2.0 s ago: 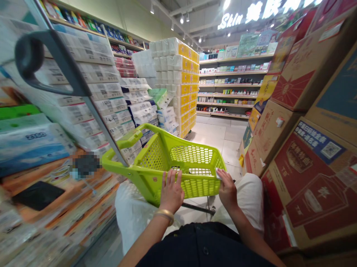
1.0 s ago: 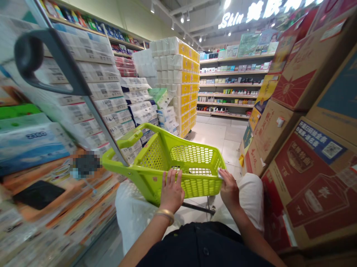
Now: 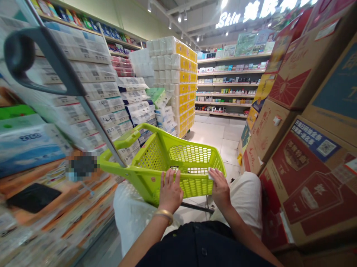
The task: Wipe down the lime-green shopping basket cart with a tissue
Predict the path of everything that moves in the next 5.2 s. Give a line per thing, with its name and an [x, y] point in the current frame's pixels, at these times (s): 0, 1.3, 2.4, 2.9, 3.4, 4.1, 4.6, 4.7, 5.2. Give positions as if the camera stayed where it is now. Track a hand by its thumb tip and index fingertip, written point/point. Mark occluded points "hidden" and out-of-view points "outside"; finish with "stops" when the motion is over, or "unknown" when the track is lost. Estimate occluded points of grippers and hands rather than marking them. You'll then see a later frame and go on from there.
lime-green shopping basket cart: [171, 165] [171, 164] [171, 165] [171, 164] [171, 164] [170, 163] [171, 158] stops
left hand: [179, 188]/[180, 171] [179, 188]/[180, 171] [179, 188]/[180, 171] [179, 188]/[180, 171] [179, 188]/[180, 171] [177, 186]/[179, 169] [172, 179]/[175, 162] [170, 178]/[172, 161] [171, 177]/[171, 159]

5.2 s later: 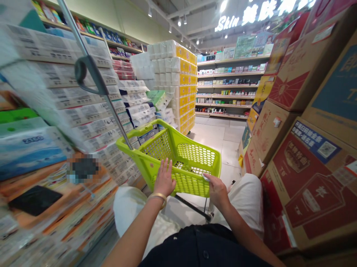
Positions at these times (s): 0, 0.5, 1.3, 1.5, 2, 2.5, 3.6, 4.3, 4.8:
lime-green shopping basket cart: [173, 158] [178, 156] [187, 161] [187, 161] [188, 160] [184, 159] [167, 160] [169, 159] [171, 160]
white tissue: [205, 177] [202, 180] [189, 192] [206, 180] [202, 182] [195, 190] [199, 182] [184, 191] [184, 190]
left hand: [171, 179]/[171, 161] [173, 177]/[173, 159] [186, 200]/[185, 178] [186, 201]/[184, 180] [189, 194]/[185, 180] [189, 193]/[185, 181] [181, 197]/[182, 188] [184, 198]/[184, 189] [184, 199]/[184, 189]
right hand: [211, 182]/[202, 175] [207, 184]/[199, 177] [196, 198]/[185, 195] [213, 186]/[203, 177] [210, 189]/[200, 181] [202, 194]/[192, 187] [203, 189]/[195, 182] [193, 198]/[182, 194] [193, 198]/[182, 194]

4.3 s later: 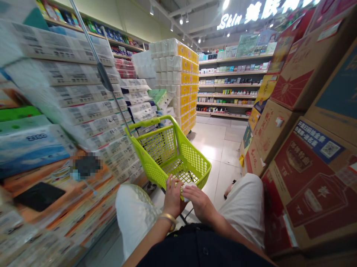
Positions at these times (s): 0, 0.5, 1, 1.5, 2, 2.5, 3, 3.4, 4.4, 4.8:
lime-green shopping basket cart: [170, 157] [173, 158] [176, 158] [179, 157] stops
white tissue: [185, 189] [185, 188] [198, 181] [204, 180] [207, 177] [208, 176] [205, 179] [198, 182] [199, 182] [188, 190]
right hand: [193, 196]/[183, 192] [193, 196]/[183, 192] [202, 188]/[193, 182] [207, 184]/[200, 177] [211, 182]/[202, 174] [211, 180]/[203, 173] [208, 183]/[200, 176] [203, 187]/[194, 181] [203, 186]/[194, 180] [193, 194]/[182, 189]

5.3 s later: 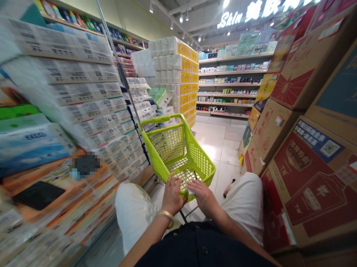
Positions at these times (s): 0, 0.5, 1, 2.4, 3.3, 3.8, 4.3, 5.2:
white tissue: [190, 189] [193, 187] [193, 187] [193, 187] [209, 175] [207, 176] [207, 177] [197, 185]
right hand: [196, 192]/[185, 187] [198, 190]/[188, 185] [198, 190]/[188, 185] [198, 190]/[188, 183] [212, 181]/[205, 173] [210, 181]/[202, 174] [209, 182]/[201, 174] [201, 188]/[191, 183]

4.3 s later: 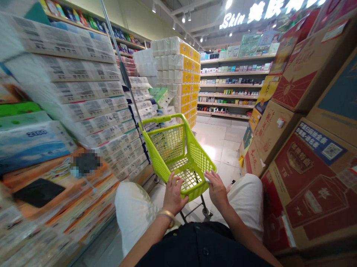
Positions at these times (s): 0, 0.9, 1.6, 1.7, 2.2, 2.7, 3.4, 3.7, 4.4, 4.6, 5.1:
white tissue: [207, 177] [197, 185] [208, 177] [198, 184] [197, 185] [200, 181] [192, 190] [202, 180] [189, 190] [209, 177] [207, 177]
right hand: [209, 182]/[201, 175] [201, 189]/[191, 183] [210, 182]/[202, 175] [201, 188]/[193, 181] [200, 189]/[191, 183] [203, 186]/[195, 180] [197, 192]/[187, 187] [206, 185]/[198, 179] [194, 194]/[184, 189] [212, 181]/[204, 175] [210, 183]/[202, 176]

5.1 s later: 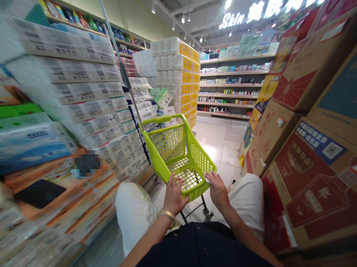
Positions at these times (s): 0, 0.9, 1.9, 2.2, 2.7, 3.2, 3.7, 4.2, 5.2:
white tissue: [207, 177] [198, 183] [191, 189] [200, 181] [204, 179] [206, 178] [209, 176] [204, 179] [195, 187]
right hand: [210, 183]/[202, 176] [203, 187]/[193, 180] [195, 193]/[185, 188] [204, 186]/[195, 179] [207, 184]/[199, 177] [210, 183]/[202, 175] [213, 181]/[205, 174] [208, 184]/[199, 178] [199, 189]/[190, 185]

